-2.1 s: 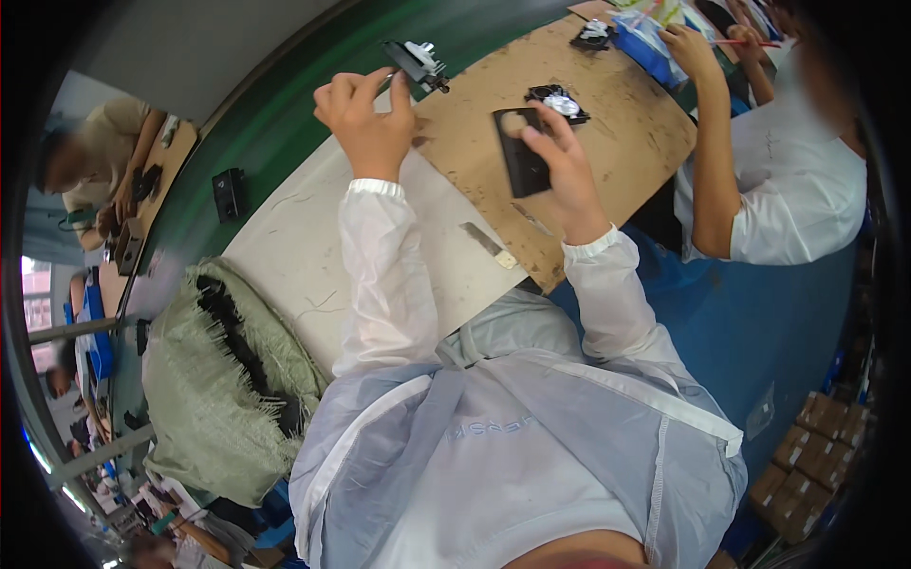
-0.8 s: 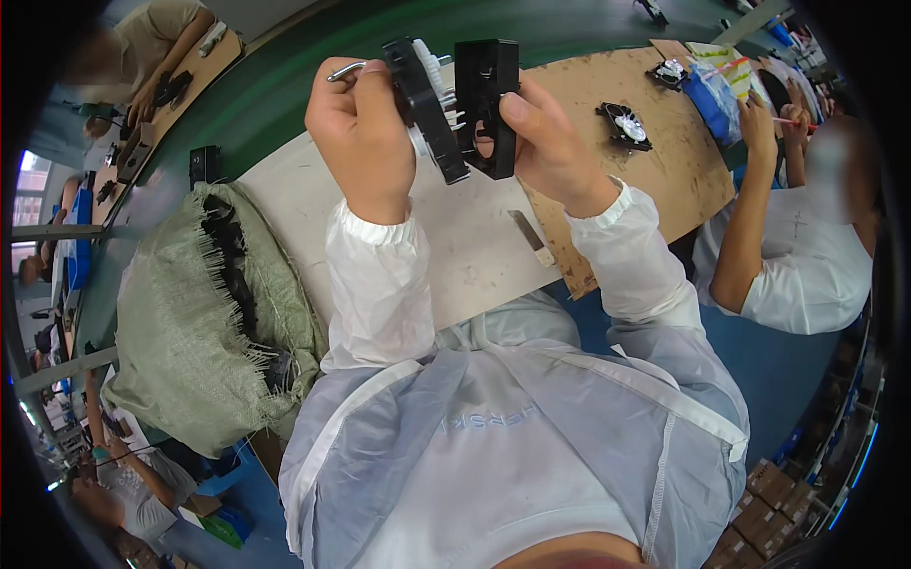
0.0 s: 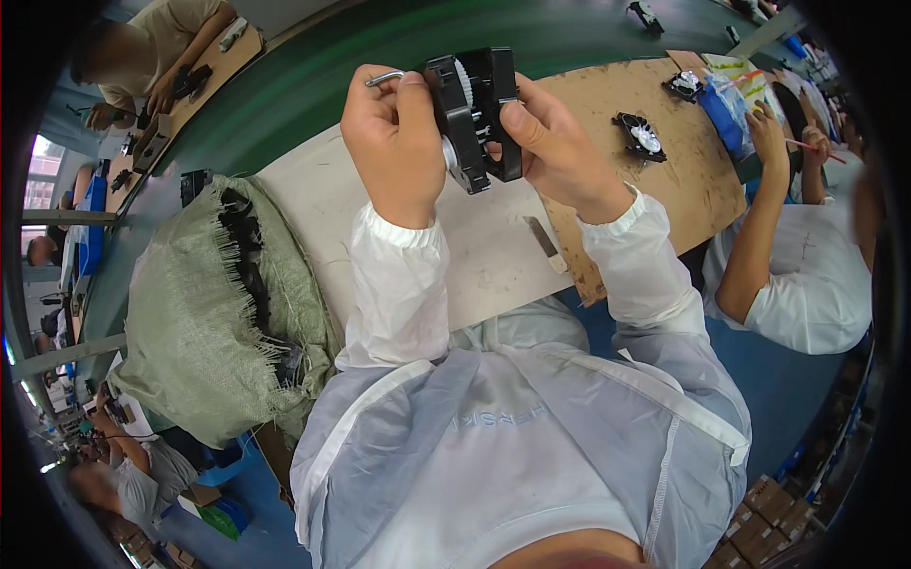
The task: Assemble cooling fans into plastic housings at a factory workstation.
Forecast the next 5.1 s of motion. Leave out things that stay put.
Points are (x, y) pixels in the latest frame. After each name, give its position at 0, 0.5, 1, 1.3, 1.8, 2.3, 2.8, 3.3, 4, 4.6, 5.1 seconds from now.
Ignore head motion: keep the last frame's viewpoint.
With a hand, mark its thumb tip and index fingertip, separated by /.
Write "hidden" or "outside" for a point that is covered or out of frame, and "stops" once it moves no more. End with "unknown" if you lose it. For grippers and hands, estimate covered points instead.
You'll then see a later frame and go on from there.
black housing with white gears and metal shaft: (455, 122) (443, 134) (420, 122) (375, 145) (422, 34) (409, 36) (365, 44) stops
black plastic housing cover: (498, 112) (478, 122) (443, 119) (407, 136) (421, 25) (410, 29) (372, 42) stops
black housing with white gears and metal shaft: hidden hidden (583, 96) (583, 96) (583, 96) (583, 96) (583, 96) (583, 96) (577, 85) (420, 96) (426, 116)
black plastic housing cover: hidden hidden hidden hidden hidden (242, 287) (343, 165) (636, 144) (673, 160) (577, 111) (494, 101)
left hand: (410, 83)/(417, 84) (406, 100)/(407, 104) (440, 130)/(417, 103) (432, 170)/(400, 129) (276, 283)/(259, 277) (242, 284)/(245, 287) (269, 196)/(296, 187) (603, 170)/(603, 156) (555, 89)/(551, 84) (398, 84)/(395, 69) (373, 75)/(388, 70)
right hand: (501, 106)/(471, 89) (486, 111)/(454, 108) (468, 93)/(443, 83) (448, 80)/(414, 78) (417, 9)/(432, 13) (375, 179)/(350, 161) (374, 191)/(344, 149) (614, 147)/(608, 123) (659, 177)/(671, 141) (581, 144)/(593, 72) (505, 150)/(499, 47)

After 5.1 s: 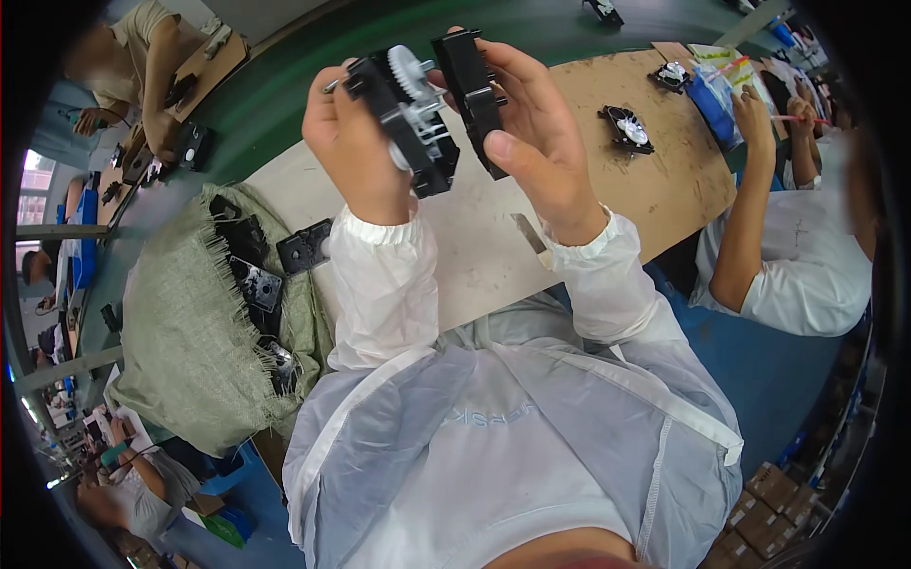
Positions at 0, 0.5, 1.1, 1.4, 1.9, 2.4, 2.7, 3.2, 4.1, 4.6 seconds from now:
black housing with white gears and metal shaft: (404, 119) (416, 118) (416, 127) (406, 133) (377, 159) (346, 143) (413, 39) (222, 154) stops
black plastic housing cover: (471, 101) (457, 99) (444, 110) (433, 120) (402, 150) (359, 132) (417, 31) (228, 153) stops
black housing with white gears and metal shaft: hidden hidden (576, 107) (576, 107) (576, 107) (576, 107) (576, 107) (576, 107) (561, 91) (485, 130)
black plastic housing cover: (306, 246) (306, 246) (306, 246) (306, 246) (306, 246) (306, 246) (318, 240) (573, 149) (660, 175) (541, 133)
left hand: (351, 80)/(366, 73) (366, 71)/(386, 75) (369, 77)/(387, 85) (372, 88)/(386, 95) (439, 161)/(366, 114) (359, 205)/(304, 165) (322, 254)/(304, 226) (551, 153)/(566, 109) (550, 94)/(542, 92) (433, 75)/(459, 80)
right hand: (486, 150)/(477, 45) (483, 138)/(471, 44) (479, 141)/(465, 55) (460, 151)/(441, 76) (455, 75)/(426, 59) (376, 84)/(365, 87) (427, 22)/(446, 20) (604, 150)/(567, 135) (685, 180)/(655, 147) (561, 124)/(515, 106)

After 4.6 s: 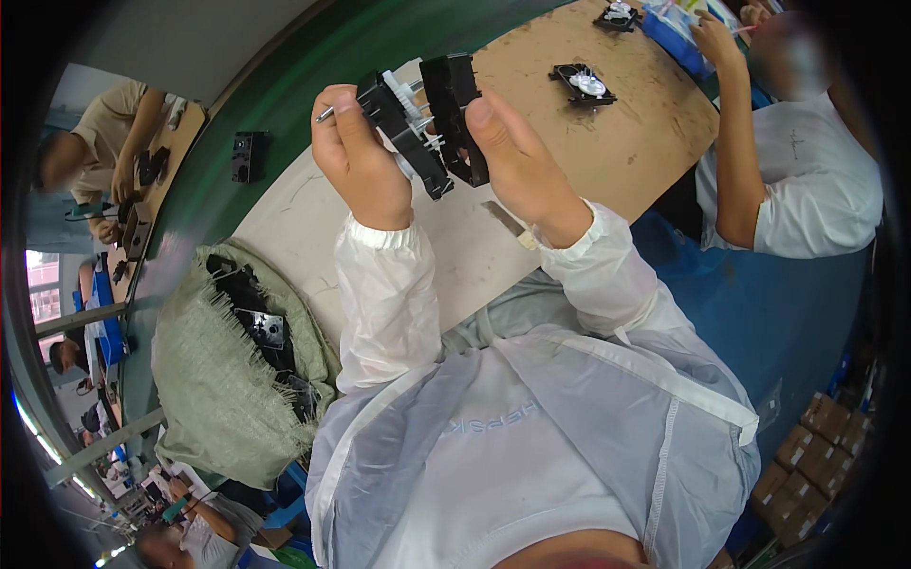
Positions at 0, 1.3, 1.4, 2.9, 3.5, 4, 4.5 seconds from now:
black housing with white gears and metal shaft: (406, 134) (408, 142) (408, 142) (344, 161) (311, 198) (295, 107) (281, 114)
black plastic housing cover: (455, 119) (434, 125) (432, 126) (369, 156) (324, 183) (295, 98) (287, 111)
black plastic housing cover: hidden hidden hidden hidden hidden (271, 306) (588, 99)
left hand: (341, 100)/(368, 95) (357, 109)/(377, 110) (357, 111)/(377, 111) (377, 173)/(360, 147) (327, 221)/(301, 203) (291, 304)/(284, 307) (501, 110)/(496, 122)
right hand: (474, 103)/(436, 99) (452, 106)/(425, 112) (452, 106)/(425, 115) (420, 127)/(391, 103) (327, 112)/(320, 128) (311, 118)/(288, 86) (582, 125)/(590, 71)

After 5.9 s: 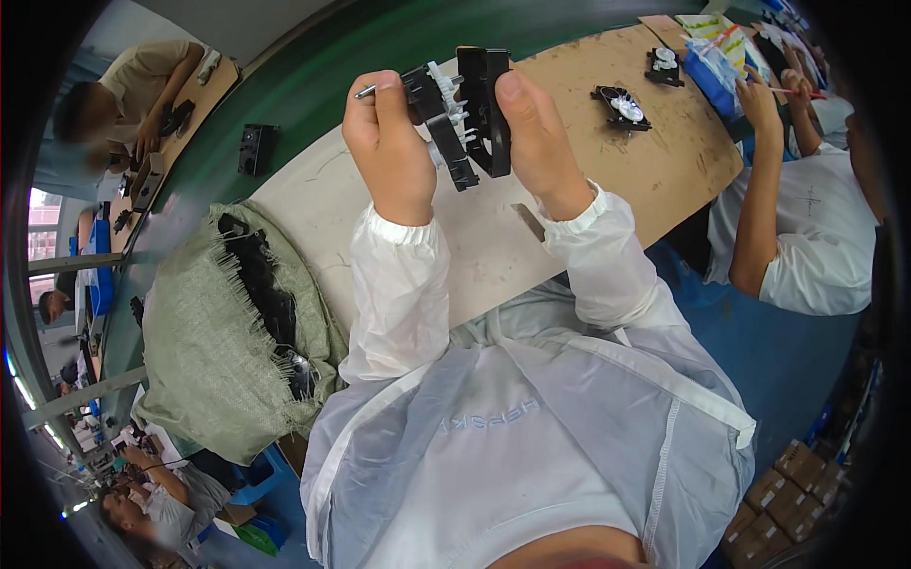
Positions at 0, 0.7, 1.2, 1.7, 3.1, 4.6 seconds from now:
black housing with white gears and metal shaft: (440, 125) (449, 128) (449, 135) (471, 142) (417, 43) (321, 94)
black plastic housing cover: (485, 110) (487, 117) (480, 126) (504, 137) (416, 35) (327, 96)
black plastic housing cover: hidden hidden hidden hidden (253, 254) (672, 120)
left hand: (384, 82)/(406, 81) (401, 90)/(418, 93) (406, 94)/(419, 100) (433, 98)/(442, 103) (267, 268)/(260, 269) (547, 91)/(537, 92)
right hand: (497, 79)/(465, 82) (488, 82)/(462, 105) (475, 91)/(453, 119) (502, 112)/(476, 125) (438, 4)/outside (696, 140)/(663, 93)

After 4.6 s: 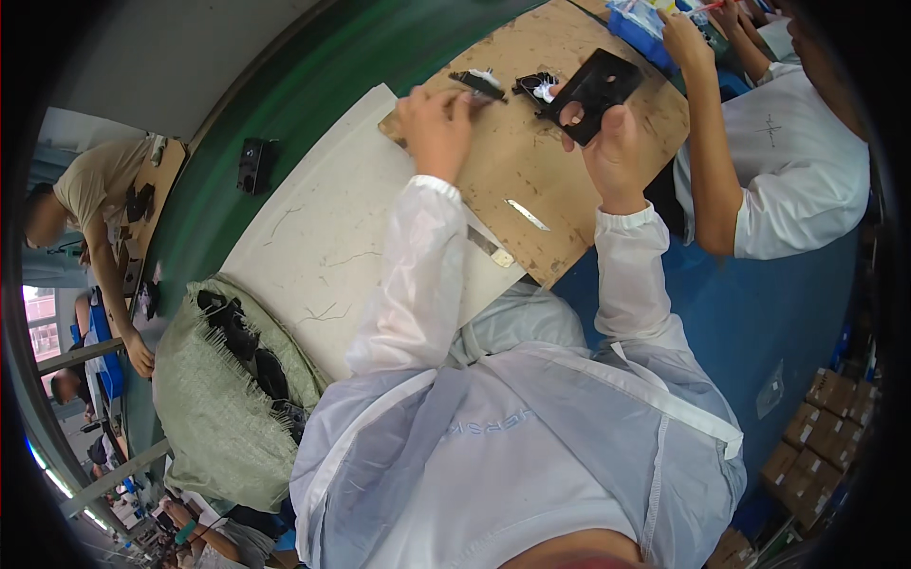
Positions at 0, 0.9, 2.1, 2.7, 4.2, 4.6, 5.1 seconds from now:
black housing with white gears and metal shaft: (480, 85) (305, 206) (298, 224) (299, 223) (261, 154) stops
black plastic housing cover: (594, 97) (332, 182) (315, 204) (316, 205) (267, 151) stops
black housing with white gears and metal shaft: hidden hidden (492, 108) (492, 108) (492, 108) (499, 107) (379, 145)
black plastic housing cover: hidden hidden hidden hidden (555, 136) (585, 132) (490, 117)
left hand: (465, 100)/(457, 102) (263, 160)/(292, 159) (274, 178)/(301, 176) (288, 170)/(312, 167) (469, 145)/(462, 118) (479, 130)/(471, 120) (340, 133)/(360, 141)
right hand: (622, 113)/(581, 69) (369, 218)/(357, 123) (346, 194)/(346, 150) (347, 194)/(338, 148) (569, 129)/(530, 101) (606, 131)/(549, 101) (527, 124)/(500, 89)

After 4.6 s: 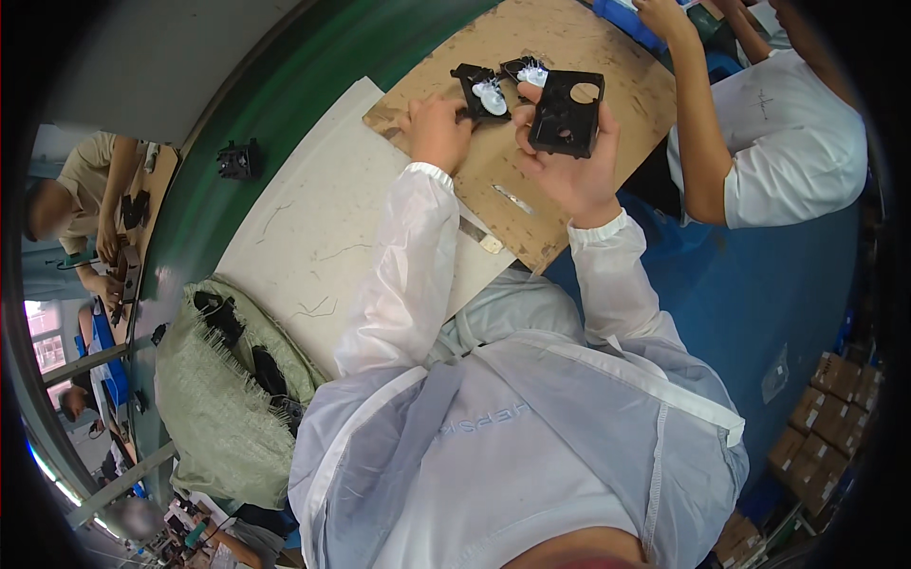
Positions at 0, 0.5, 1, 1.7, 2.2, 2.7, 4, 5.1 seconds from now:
black housing with white gears and metal shaft: (483, 94) (356, 139) (318, 186) (315, 181) (309, 190) (269, 208) (213, 184) (213, 184)
black plastic housing cover: (567, 112) (454, 105) (302, 177) (296, 180) (314, 178) (281, 194) (217, 179) (217, 179)
black plastic housing cover: hidden hidden hidden hidden hidden hidden (235, 309) (528, 88)
left hand: (464, 118)/(455, 109) (320, 129)/(339, 136) (272, 162)/(299, 168) (275, 161)/(302, 164) (284, 166)/(309, 159) (324, 196)/(291, 176) (272, 324)/(222, 312) (407, 90)/(395, 89)
right hand: (588, 110)/(528, 84) (503, 106)/(476, 73) (356, 172)/(337, 135) (356, 170)/(338, 135) (349, 183)/(333, 147) (339, 164)/(315, 99) (266, 256)/(238, 242) (540, 89)/(522, 66)

